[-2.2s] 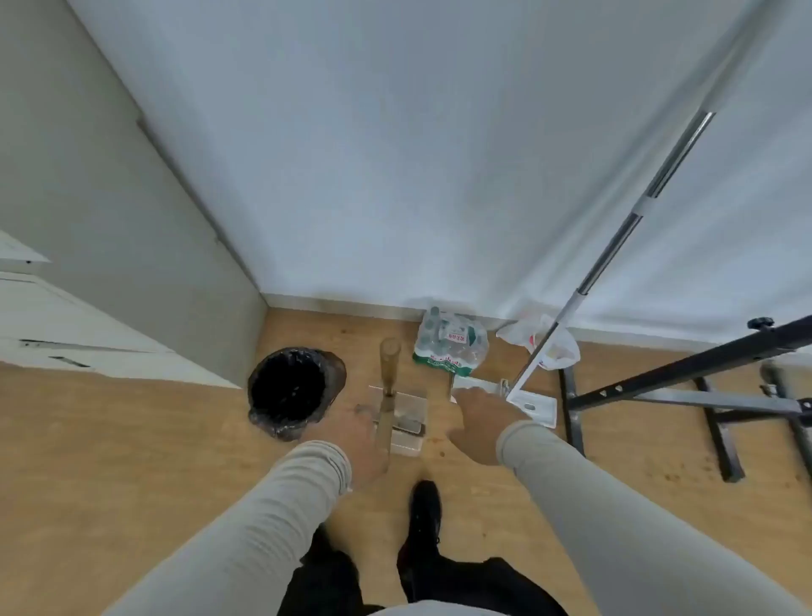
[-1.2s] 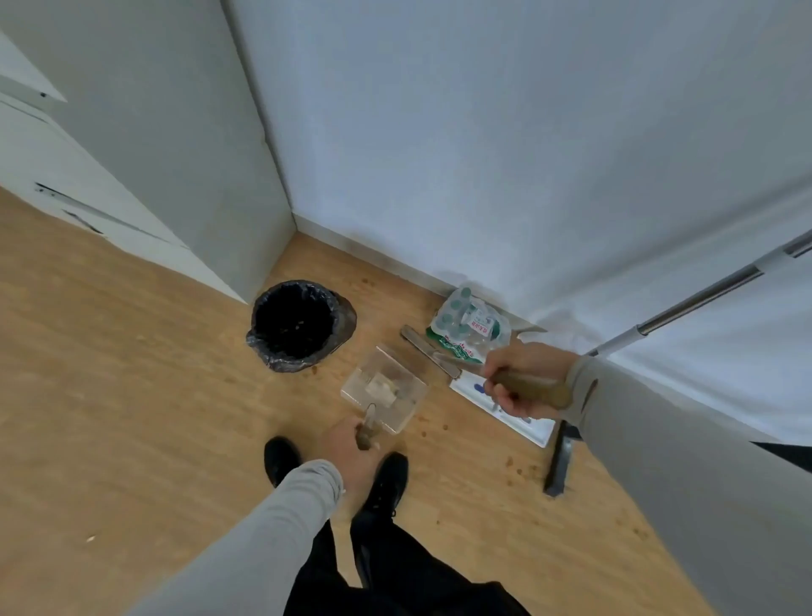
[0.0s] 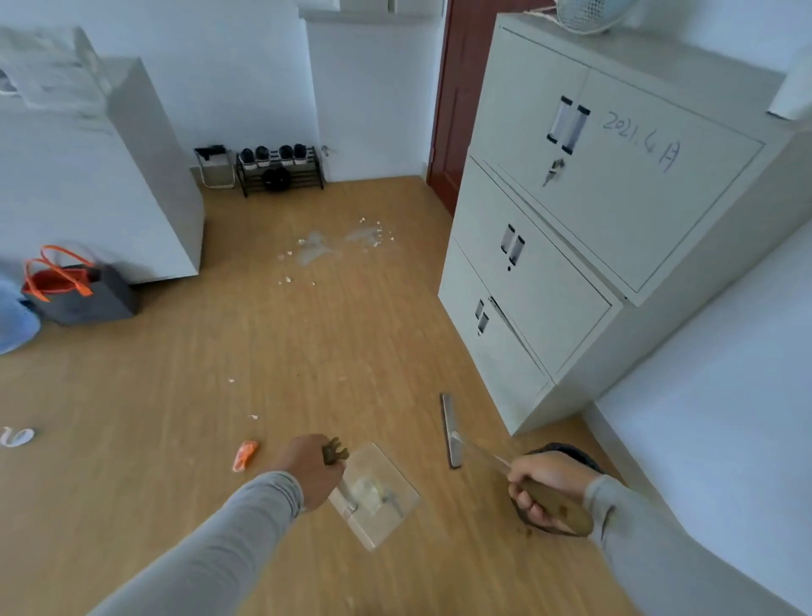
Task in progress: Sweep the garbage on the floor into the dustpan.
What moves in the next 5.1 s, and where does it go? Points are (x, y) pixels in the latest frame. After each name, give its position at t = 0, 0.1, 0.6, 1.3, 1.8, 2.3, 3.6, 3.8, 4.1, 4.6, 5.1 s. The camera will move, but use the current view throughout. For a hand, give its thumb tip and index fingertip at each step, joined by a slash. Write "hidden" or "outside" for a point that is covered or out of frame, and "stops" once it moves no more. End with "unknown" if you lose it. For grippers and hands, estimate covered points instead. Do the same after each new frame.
long-handled broom: (495, 461) (480, 420) (441, 315) (418, 200) (406, 166) (407, 143) (387, 146) (384, 149) (378, 149) (386, 140) (383, 134)
clear long-handled dustpan: (373, 495) (354, 463) (364, 313) (364, 198) (355, 155) (359, 134) (346, 142) (345, 143) (343, 140) stops
left hand: (340, 459)/(330, 468) (321, 435)/(310, 447) (324, 298)/(318, 305) (336, 189)/(331, 193) (337, 152)/(333, 156) (341, 132)/(338, 136) (340, 143)/(338, 145) (339, 142)/(337, 147) (339, 141)/(336, 143) stops
right hand: (511, 488)/(515, 493) (499, 456)/(496, 451) (456, 350)/(463, 361) (430, 216)/(432, 212) (416, 173)/(417, 176) (417, 151)/(418, 147) (403, 133)/(403, 142) (395, 141)/(396, 150) (395, 135)/(396, 145) (393, 136)/(393, 143) (400, 123)/(397, 131)

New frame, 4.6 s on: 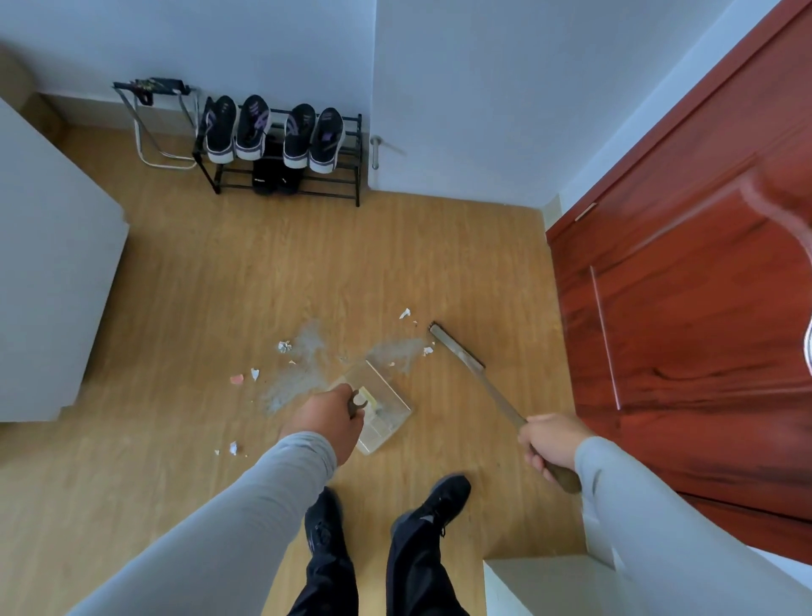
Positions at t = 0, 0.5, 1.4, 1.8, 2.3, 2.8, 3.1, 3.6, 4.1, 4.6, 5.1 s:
long-handled broom: (500, 400) (497, 423) (476, 416) (466, 399) (503, 424) (432, 367) (429, 426) (431, 439) (448, 403) (425, 444) (389, 495)
clear long-handled dustpan: (373, 406) (383, 404) (381, 397) (376, 401) (353, 418) (332, 428) (338, 432) (329, 447) (306, 474) (301, 473) (272, 527)
left hand: (355, 405)/(347, 414) (365, 389)/(358, 396) (366, 385)/(358, 391) (361, 391)/(353, 394) (333, 425)/(323, 433) (310, 443)/(303, 452) (314, 435)/(307, 443) (305, 449)/(296, 446) (283, 496)/(274, 507) (284, 485)/(276, 490) (255, 525)/(255, 520)
right hand: (528, 443)/(518, 428) (578, 472)/(551, 446) (554, 453)/(531, 428) (515, 446)/(496, 416) (579, 480)/(560, 453) (474, 409)/(459, 394) (497, 442)/(476, 416) (472, 482)/(459, 464) (498, 446)/(486, 422) (506, 449)/(487, 428) (471, 511)/(457, 478)

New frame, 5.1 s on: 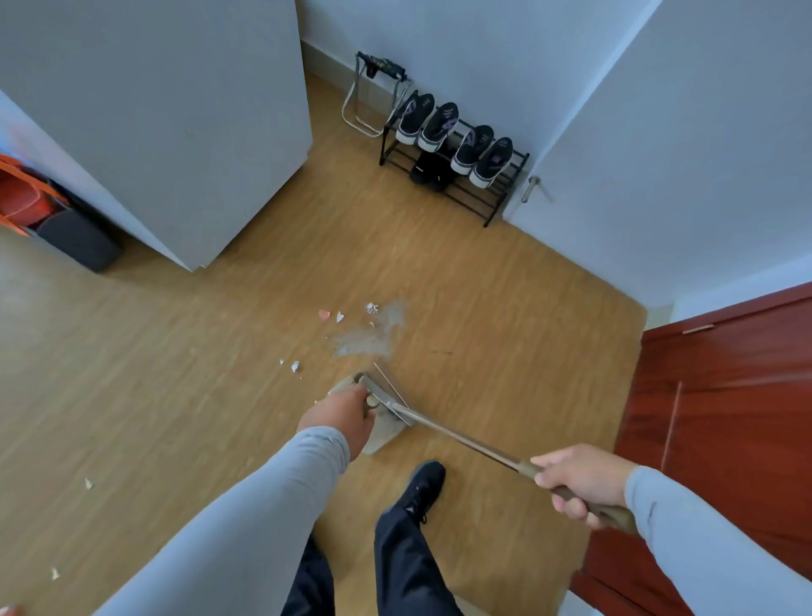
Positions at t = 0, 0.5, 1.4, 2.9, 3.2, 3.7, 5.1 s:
long-handled broom: (469, 442) (341, 405) (316, 440) (411, 353) (429, 293) (456, 304) (376, 408)
clear long-handled dustpan: (374, 413) (248, 443) (172, 457) (264, 390) (302, 348) (303, 331) (289, 365)
left hand: (367, 403)/(363, 402) (199, 459)/(197, 453) (121, 460)/(113, 461) (220, 387)/(216, 386) (252, 359)/(243, 364) (259, 345)/(249, 348) (261, 360)/(253, 364)
right hand: (543, 484)/(530, 461) (389, 449)/(385, 417) (363, 480)/(365, 452) (447, 403)/(443, 385) (460, 325)/(456, 315) (512, 337)/(506, 327) (412, 463)/(404, 452)

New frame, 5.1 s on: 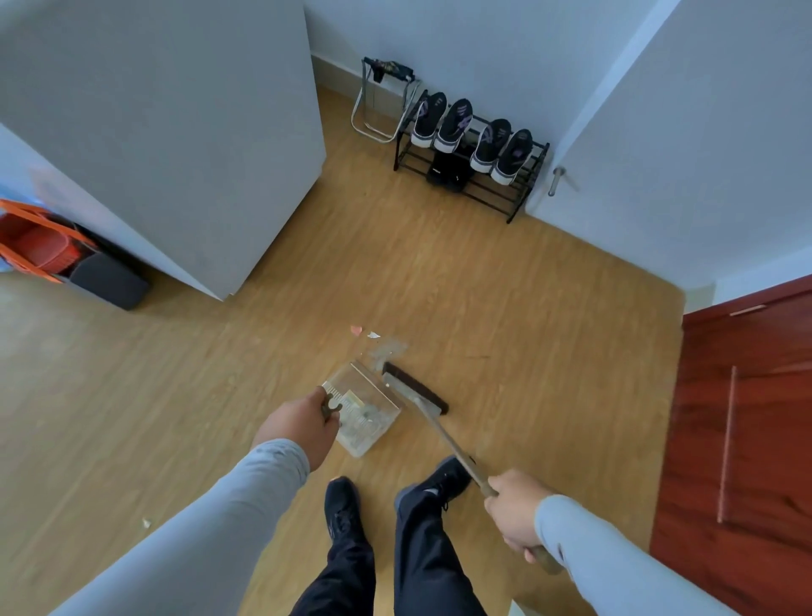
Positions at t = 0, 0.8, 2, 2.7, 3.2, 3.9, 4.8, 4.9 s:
long-handled broom: (452, 445) (453, 448) (427, 346) (425, 376) (385, 428) (404, 435) (542, 520) (520, 536)
clear long-handled dustpan: (359, 409) (345, 415) (313, 387) (295, 390) (288, 415) (274, 440) (318, 516) (325, 520)
pink paper scrap: (357, 330) (357, 330) (321, 318) hidden hidden hidden hidden hidden
white paper scrap: (373, 335) (373, 335) (314, 323) hidden hidden hidden hidden hidden
left hand: (331, 408)/(322, 412) (322, 407)/(313, 408) (272, 386)/(266, 391) (257, 383)/(249, 391) (248, 417)/(241, 418) (227, 446)/(216, 451) (250, 521)/(239, 518) (265, 524)/(254, 523)
right hand: (503, 505)/(487, 488) (532, 489)/(523, 464) (477, 376)/(473, 356) (499, 408)/(488, 382) (436, 488)/(423, 465) (447, 498)/(438, 479) (569, 594)/(567, 571) outside/(538, 594)

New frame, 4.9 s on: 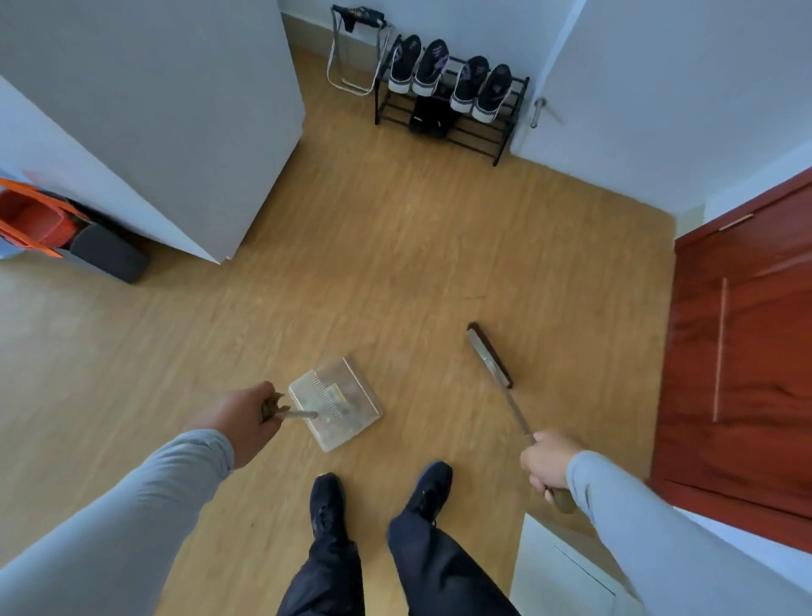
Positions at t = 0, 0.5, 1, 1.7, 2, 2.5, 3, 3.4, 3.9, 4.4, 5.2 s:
long-handled broom: (515, 408) (412, 449) (382, 459) (378, 480) (339, 492) (366, 489) (411, 499) (530, 517) (696, 595) (624, 561) (556, 482)
clear long-handled dustpan: (335, 404) (297, 417) (289, 418) (248, 447) (246, 450) (257, 451) (241, 464) (271, 460) (408, 476) (461, 460) (382, 493)
left hand: (280, 407)/(270, 408) (258, 411)/(248, 411) (260, 405)/(254, 405) (204, 456)/(194, 459) (208, 449)/(200, 447) (212, 453)/(205, 452) (170, 461)/(183, 432) (191, 442)/(183, 443) (296, 481)/(299, 476) (405, 458)/(407, 456) (302, 527)/(304, 504)
right hand: (541, 474)/(536, 456) (492, 534)/(486, 484) (420, 539)/(414, 495) (386, 571)/(394, 539) (403, 582)/(409, 517) (390, 603)/(397, 575) outside/(470, 594) (551, 596)/(552, 612) outside outside (634, 578)/(604, 509)

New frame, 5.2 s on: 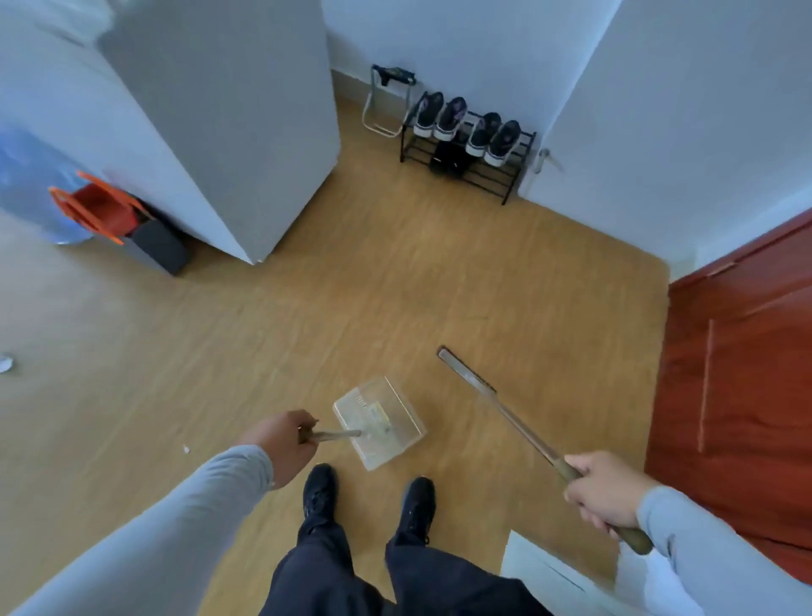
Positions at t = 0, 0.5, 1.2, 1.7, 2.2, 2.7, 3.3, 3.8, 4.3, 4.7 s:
long-handled broom: (523, 429) (351, 443) (72, 594) (64, 522) (64, 563) outside outside outside outside outside
clear long-handled dustpan: (379, 423) (166, 563) outside outside outside outside outside outside outside outside
left hand: (314, 435)/(316, 424) outside outside outside outside outside outside outside outside outside
right hand: (576, 500)/(562, 457) (406, 472)/(397, 446) (126, 605)/(137, 557) (112, 517)/(119, 514) (122, 557)/(128, 524) (107, 604)/(125, 564) outside outside/(58, 615) outside outside

